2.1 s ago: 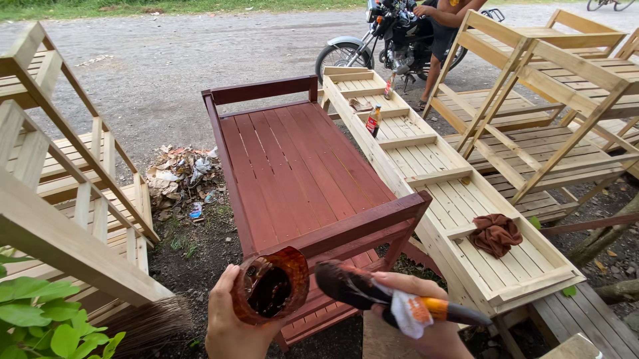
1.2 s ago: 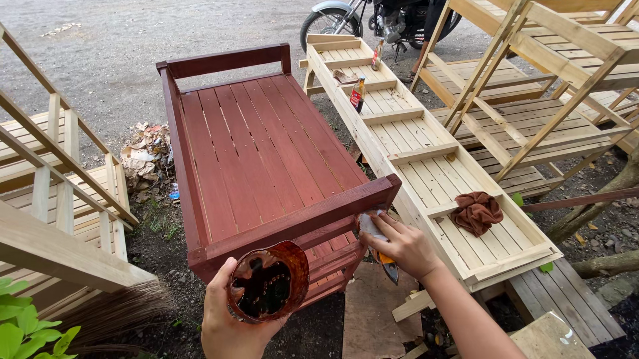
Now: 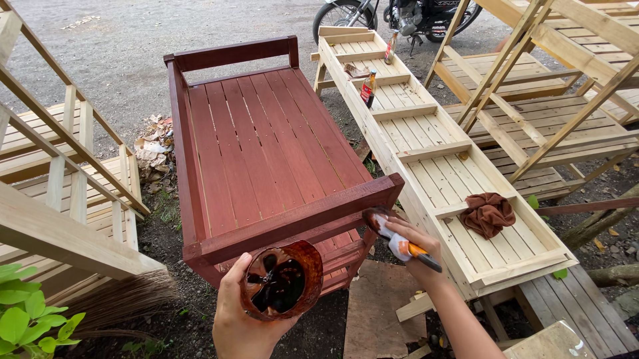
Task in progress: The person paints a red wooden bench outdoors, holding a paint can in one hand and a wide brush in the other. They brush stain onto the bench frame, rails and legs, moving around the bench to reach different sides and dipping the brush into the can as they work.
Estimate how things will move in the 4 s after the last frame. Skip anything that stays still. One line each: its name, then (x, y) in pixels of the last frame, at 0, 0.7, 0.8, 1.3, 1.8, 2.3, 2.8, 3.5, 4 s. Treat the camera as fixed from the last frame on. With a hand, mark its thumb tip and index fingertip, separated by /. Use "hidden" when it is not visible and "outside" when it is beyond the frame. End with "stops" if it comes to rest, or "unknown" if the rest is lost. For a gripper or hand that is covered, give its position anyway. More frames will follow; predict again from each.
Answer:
cut plastic bottle cup of dark stain: (281, 281) (265, 287) (263, 286) (246, 277) (215, 283) (194, 278) (199, 276) (194, 293) (154, 308)
wide paintbrush with orange and black handle: (399, 240) (377, 240) (377, 244) (404, 255) (341, 258) (345, 247) (349, 234) (323, 245) (310, 250)
left hand: (300, 305)/(247, 251) (285, 310)/(230, 257) (281, 309)/(227, 257) (268, 300)/(211, 248) (236, 307)/(180, 250) (217, 302)/(159, 248) (223, 298)/(163, 247) (223, 308)/(157, 279) (190, 319)/(116, 299)
right hand: (389, 240)/(386, 222) (370, 237)/(367, 218) (366, 242)/(364, 224) (390, 249)/(409, 240) (332, 247)/(347, 258) (336, 230)/(349, 245) (336, 222)/(351, 239) (312, 233)/(326, 247) (295, 240)/(307, 246)

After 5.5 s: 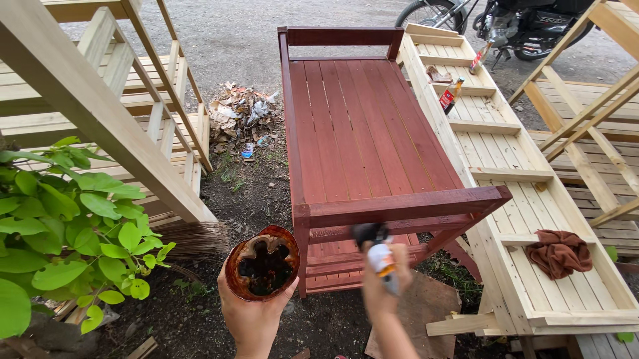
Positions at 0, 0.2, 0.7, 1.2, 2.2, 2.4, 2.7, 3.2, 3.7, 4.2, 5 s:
cut plastic bottle cup of dark stain: (263, 264) (256, 265) (249, 268) (264, 271) (286, 269) (280, 273) (261, 275) (243, 270) (255, 269) (272, 269) (320, 265)
wide paintbrush with orange and black handle: (378, 255) (334, 259) (344, 260) (363, 294) (388, 272) (398, 273) (342, 260) (321, 264) (327, 270) (340, 268) (422, 259)
left hand: (295, 278)/(237, 257) (288, 279)/(229, 257) (277, 284)/(213, 257) (288, 280)/(228, 251) (301, 294)/(253, 249) (291, 295)/(244, 257) (275, 297)/(225, 259) (259, 291)/(205, 256) (272, 290)/(219, 252) (290, 291)/(237, 250) (338, 290)/(287, 243)
right hand: (368, 244)/(380, 257) (321, 249)/(335, 256) (333, 253)/(346, 259) (341, 294)/(359, 276) (373, 271)/(388, 266) (387, 263)/(402, 268) (331, 252)/(344, 260) (311, 255)/(326, 263) (325, 271)/(334, 259) (334, 263)/(347, 261) (413, 250)/(423, 258)

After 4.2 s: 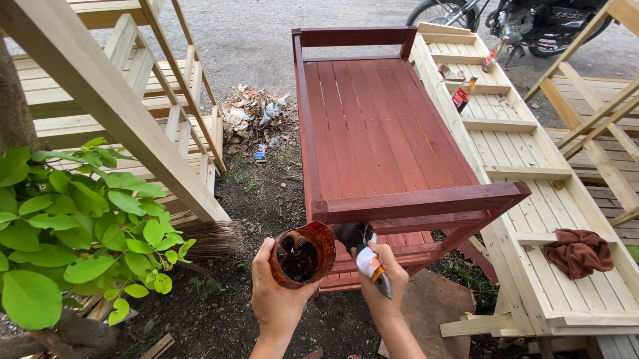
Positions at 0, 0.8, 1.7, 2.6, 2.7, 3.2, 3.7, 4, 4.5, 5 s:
cut plastic bottle cup of dark stain: (302, 255) (346, 252) (375, 251) (389, 242) (386, 239) (359, 242) (358, 267) (315, 259) (254, 249) (237, 252)
wide paintbrush with orange and black handle: (363, 256) (443, 248) (505, 260) (474, 254) (450, 256) (484, 263) (512, 263) (519, 272) (368, 266) (334, 283)
left hand: (319, 276)/(269, 238) (363, 276)/(316, 231) (393, 275)/(349, 228) (406, 266)/(363, 219) (406, 264)/(361, 219) (382, 272)/(335, 225) (379, 297)/(340, 233) (338, 289)/(301, 230) (274, 277)/(241, 231) (253, 281)/(223, 230)
right hand: (358, 252)/(371, 250) (434, 240)/(443, 247) (498, 257)/(506, 249) (465, 254)/(463, 244) (441, 259)/(442, 249) (473, 267)/(474, 253) (509, 273)/(509, 250) (513, 259)/(529, 269) (359, 256)/(367, 264) (324, 277)/(336, 276)

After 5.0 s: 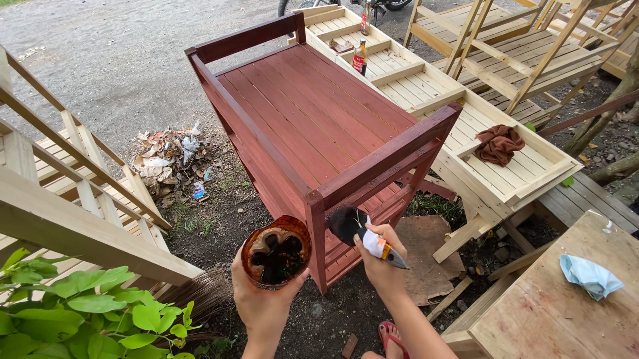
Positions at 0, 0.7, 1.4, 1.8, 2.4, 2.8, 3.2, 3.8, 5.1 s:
cut plastic bottle cup of dark stain: (277, 253) (292, 264) (293, 262) (289, 267) (283, 268) (278, 257) (277, 252) stops
wide paintbrush with orange and black handle: (367, 237) (341, 274) (385, 257) (390, 258) (376, 245) (375, 242) (366, 249) (367, 250) (359, 255)
left hand: (305, 270)/(252, 242) (313, 275)/(260, 243) (317, 279)/(266, 244) (312, 286)/(264, 259) (306, 284)/(260, 259) (303, 273)/(255, 250) (301, 266)/(255, 244) stops
right hand: (356, 237)/(365, 231) (330, 284)/(322, 257) (372, 262)/(375, 237) (393, 252)/(393, 246) (375, 236)/(372, 235) (373, 234)/(370, 236) (365, 238)/(362, 241) (363, 241)/(359, 244) (359, 242)/(358, 244)

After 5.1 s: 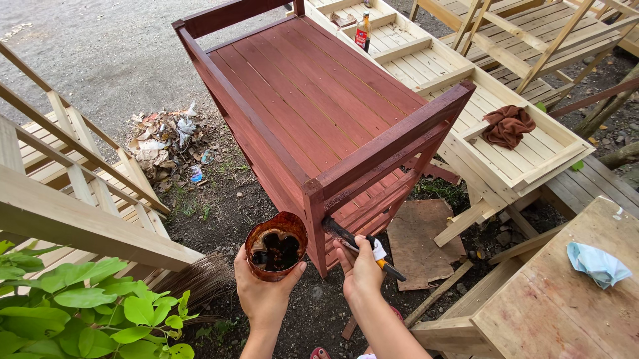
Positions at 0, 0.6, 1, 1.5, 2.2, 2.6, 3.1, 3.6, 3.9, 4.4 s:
cut plastic bottle cup of dark stain: (276, 246) (272, 245) (275, 249) (289, 241) (294, 234) (284, 234) (299, 229) (340, 221) (362, 214) (376, 207)
wide paintbrush with orange and black handle: (361, 248) (371, 240) (390, 224) (384, 229) (399, 209) (377, 232) (442, 179) (439, 170) (465, 161) (474, 152)
left hand: (303, 263)/(250, 239) (301, 261)/(249, 240) (303, 265)/(248, 242) (316, 258)/(265, 232) (318, 251)/(268, 225) (312, 250)/(263, 225) (324, 244)/(275, 221) (367, 232)/(315, 211) (390, 224)/(335, 204) (401, 217)/(349, 200)
right hand: (361, 234)/(360, 236) (368, 230)/(366, 230) (387, 215)/(384, 219) (383, 218)/(383, 219) (398, 198)/(396, 201) (376, 218)/(375, 219) (442, 166)/(436, 170) (438, 160)/(434, 162) (462, 149)/(457, 151) (473, 138)/(470, 140)

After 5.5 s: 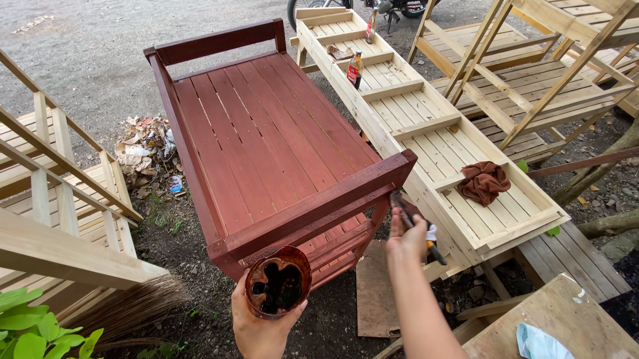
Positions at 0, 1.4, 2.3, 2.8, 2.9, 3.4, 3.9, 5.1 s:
cut plastic bottle cup of dark stain: (278, 282) (273, 307) (277, 306) (248, 312) (241, 312) (258, 306) (289, 294) (330, 285)
wide paintbrush with orange and black handle: (415, 225) (300, 318) (386, 279) (334, 285) (319, 291) (400, 240) (390, 243) (430, 230)
left hand: (301, 300)/(251, 266) (297, 322)/(248, 282) (293, 332)/(245, 287) (269, 334)/(216, 298) (265, 333)/(211, 296) (280, 325)/(225, 286) (311, 315)/(263, 274) (353, 303)/(305, 270)
right hand: (416, 213)/(410, 212) (291, 330)/(282, 297) (382, 271)/(382, 271) (333, 273)/(332, 270) (317, 283)/(317, 279) (406, 226)/(398, 224) (396, 230)/(390, 223) (429, 220)/(427, 217)

